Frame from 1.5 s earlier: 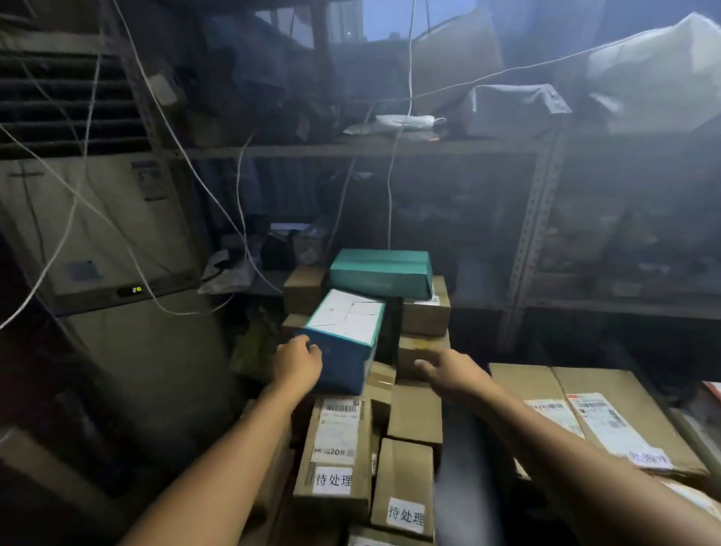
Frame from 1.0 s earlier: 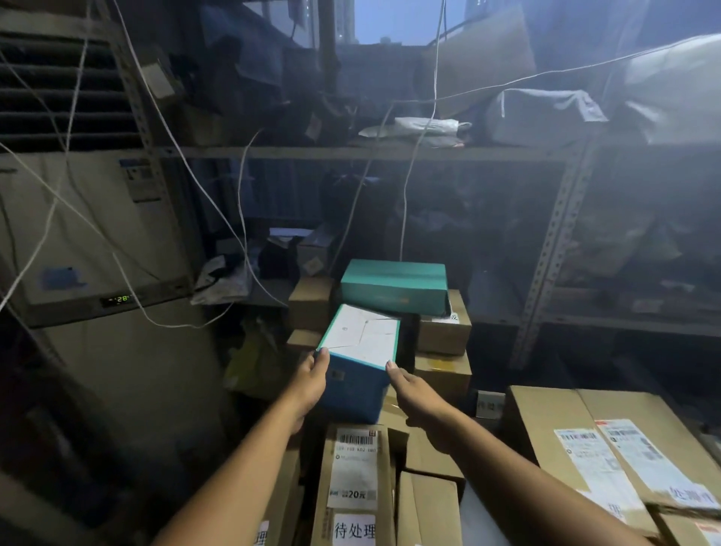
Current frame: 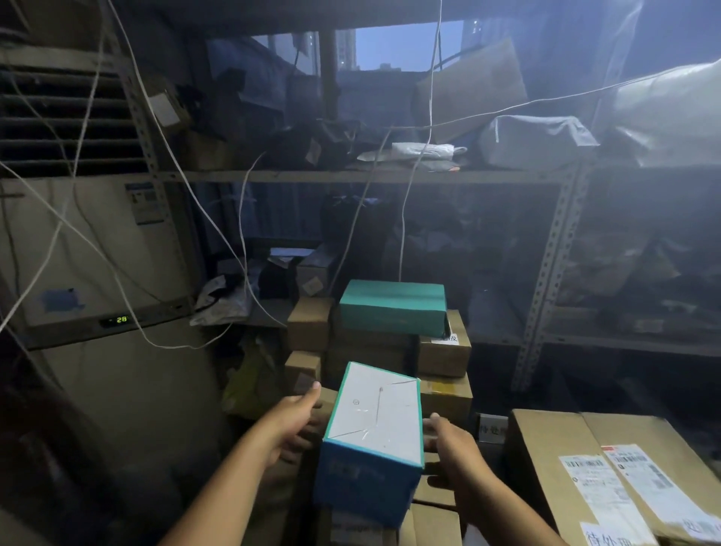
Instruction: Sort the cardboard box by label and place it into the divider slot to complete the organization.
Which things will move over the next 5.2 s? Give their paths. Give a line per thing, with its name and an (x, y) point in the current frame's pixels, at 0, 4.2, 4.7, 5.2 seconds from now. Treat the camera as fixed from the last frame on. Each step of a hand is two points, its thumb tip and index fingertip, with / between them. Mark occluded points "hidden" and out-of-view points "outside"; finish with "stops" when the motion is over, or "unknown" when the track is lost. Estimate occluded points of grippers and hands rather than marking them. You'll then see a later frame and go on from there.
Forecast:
teal and blue printed box: (372, 439) hidden hidden (392, 319)

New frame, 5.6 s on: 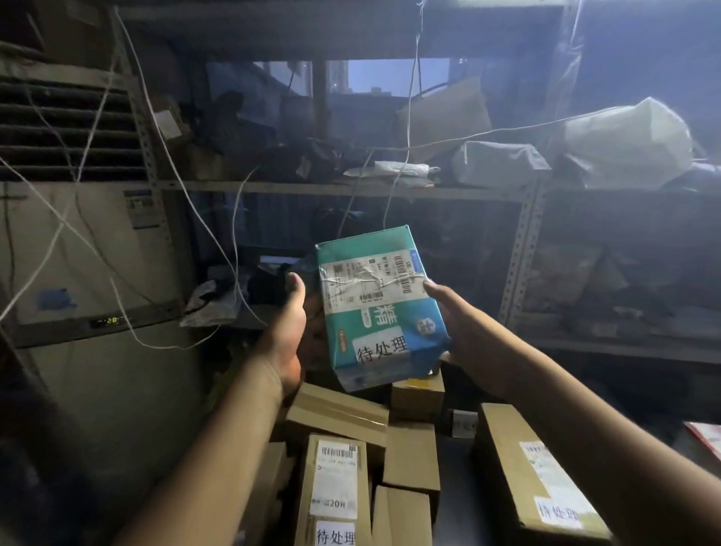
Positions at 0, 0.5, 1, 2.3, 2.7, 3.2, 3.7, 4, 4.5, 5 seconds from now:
teal and blue printed box: (380, 306) (443, 323) (588, 411) outside outside outside stops
brown cardboard box labeled 待处理: (335, 495) (335, 495) (335, 495) (335, 495) (335, 495) (335, 495) (334, 505) (329, 503) (355, 465) (386, 391)
left hand: (294, 270)/(341, 296) (374, 272)/(407, 301) (538, 359)/(559, 383) outside outside (401, 525)/(395, 506) (303, 493)/(315, 493) (302, 491)/(316, 496) (311, 443)/(320, 455) (341, 379)/(337, 379)
right hand: (421, 284)/(398, 292) (493, 285)/(451, 303) (650, 389)/(602, 389) outside outside (517, 521)/(506, 512) (367, 515)/(357, 523) (357, 504)/(351, 509) (398, 455)/(383, 467) (435, 387)/(419, 399)

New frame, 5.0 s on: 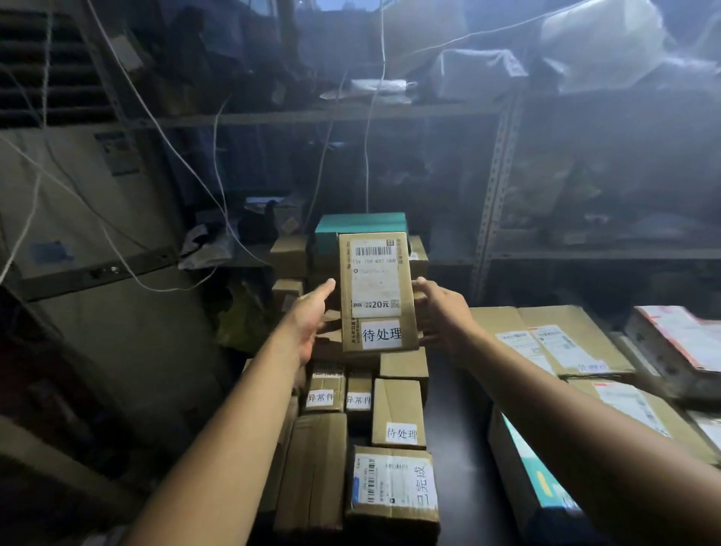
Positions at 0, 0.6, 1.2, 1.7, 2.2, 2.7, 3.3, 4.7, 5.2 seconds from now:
brown cardboard box labeled 待处理: (376, 293) (460, 301) (541, 297) (523, 310) (512, 316) (500, 317) stops
long teal box labeled 已完成: (358, 226) (358, 226) (358, 226) (358, 226) (358, 226) (358, 226) (360, 233) (348, 175) (351, 145)
left hand: (336, 282)/(333, 287) (411, 293)/(429, 307) (497, 293)/(506, 302) (500, 317)/(503, 318) (487, 310)/(481, 313) (395, 269)/(384, 262) (308, 216)/(312, 222) (278, 172)/(292, 177) (287, 174)/(305, 185)
right hand: (418, 281)/(405, 294) (503, 295)/(482, 308) (577, 288)/(553, 302) (553, 316)/(539, 329) (553, 316)/(543, 330) (490, 262)/(491, 277) (400, 224)/(405, 233) (376, 149)/(392, 140) (375, 152)/(393, 145)

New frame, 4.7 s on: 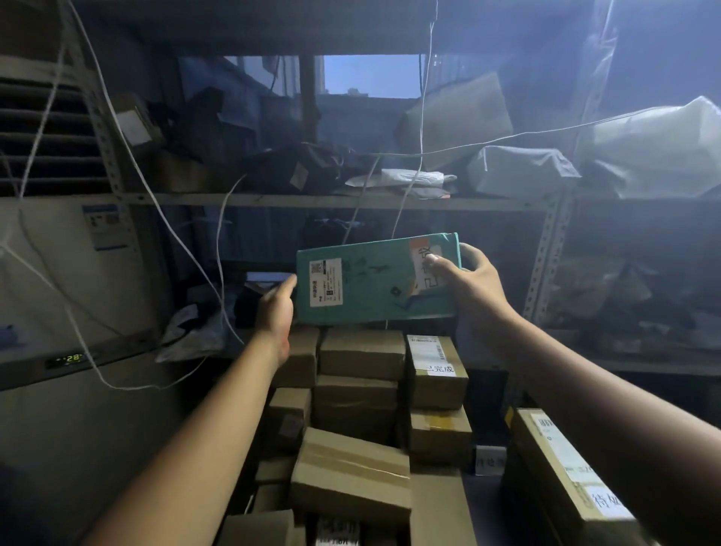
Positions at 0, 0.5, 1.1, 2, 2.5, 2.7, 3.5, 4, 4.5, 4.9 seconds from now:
long teal box labeled 已完成: (379, 278) (387, 245) (393, 257) outside outside outside outside outside outside outside
left hand: (295, 274)/(310, 278) (308, 282)/(326, 289) (339, 238)/(363, 246) outside outside outside outside outside outside outside
right hand: (424, 260)/(440, 246) (424, 264)/(442, 252) (429, 280)/(421, 254) outside outside outside outside outside outside outside

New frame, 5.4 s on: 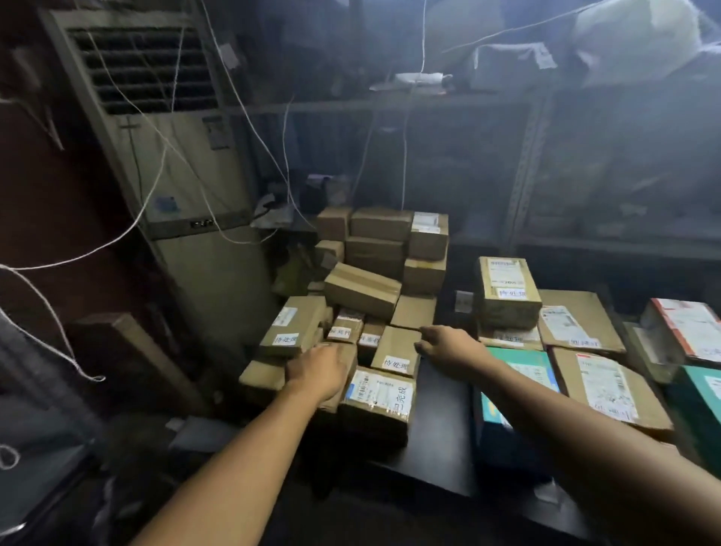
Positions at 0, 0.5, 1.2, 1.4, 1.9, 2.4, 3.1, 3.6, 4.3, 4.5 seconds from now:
small brown cardboard box labeled 已完成: (379, 402) (379, 402) (383, 402) (383, 400) (388, 376) (389, 328) (349, 220) (379, 233) (374, 255) (406, 269)
left hand: (339, 356)/(337, 349) (355, 387)/(357, 383) (355, 381)/(356, 391) (361, 380)/(359, 386) (368, 353)/(371, 363) (365, 310)/(376, 302) (314, 197)/(336, 198) (325, 219)/(356, 234) (338, 214)/(370, 236) (371, 229)/(401, 256)
right hand: (414, 343)/(419, 330) (408, 367)/(411, 374) (416, 378)/(409, 393) (414, 376)/(411, 395) (428, 347)/(413, 371) (429, 303)/(411, 327) (333, 273)/(360, 220) (413, 214)/(430, 208) (410, 221)/(400, 255) (454, 236)/(435, 262)

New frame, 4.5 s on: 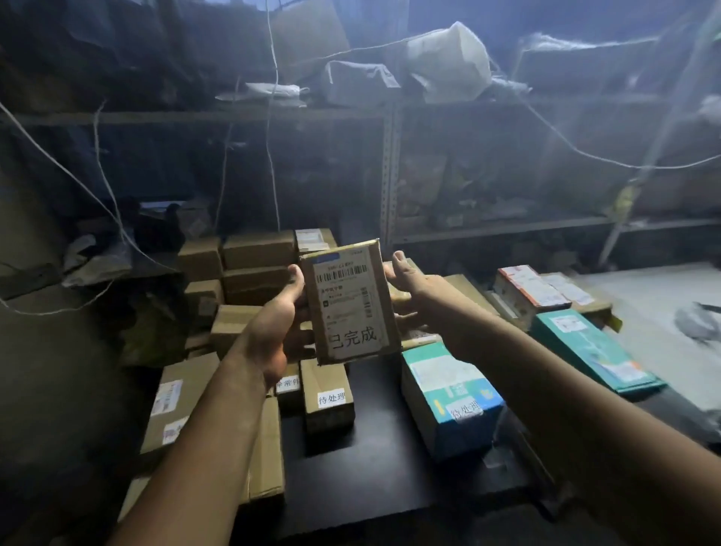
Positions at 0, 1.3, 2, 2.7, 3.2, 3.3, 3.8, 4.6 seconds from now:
small brown cardboard box labeled 已完成: (349, 302) outside (712, 453) (693, 434) (706, 440) (702, 436) (680, 416) (720, 430)
left hand: (297, 265)/(337, 288) (659, 328)/(674, 356) (669, 422)/(677, 439) (658, 426)/(655, 429) (644, 431)/(650, 426) (640, 427)/(641, 421) (637, 414)/(626, 402) (602, 360)/(579, 346)
right hand: (396, 256)/(373, 286) outside/(712, 338) (708, 433)/(682, 437) outside/(713, 443) outside outside (714, 445)/(685, 424) (680, 365)/(650, 344)

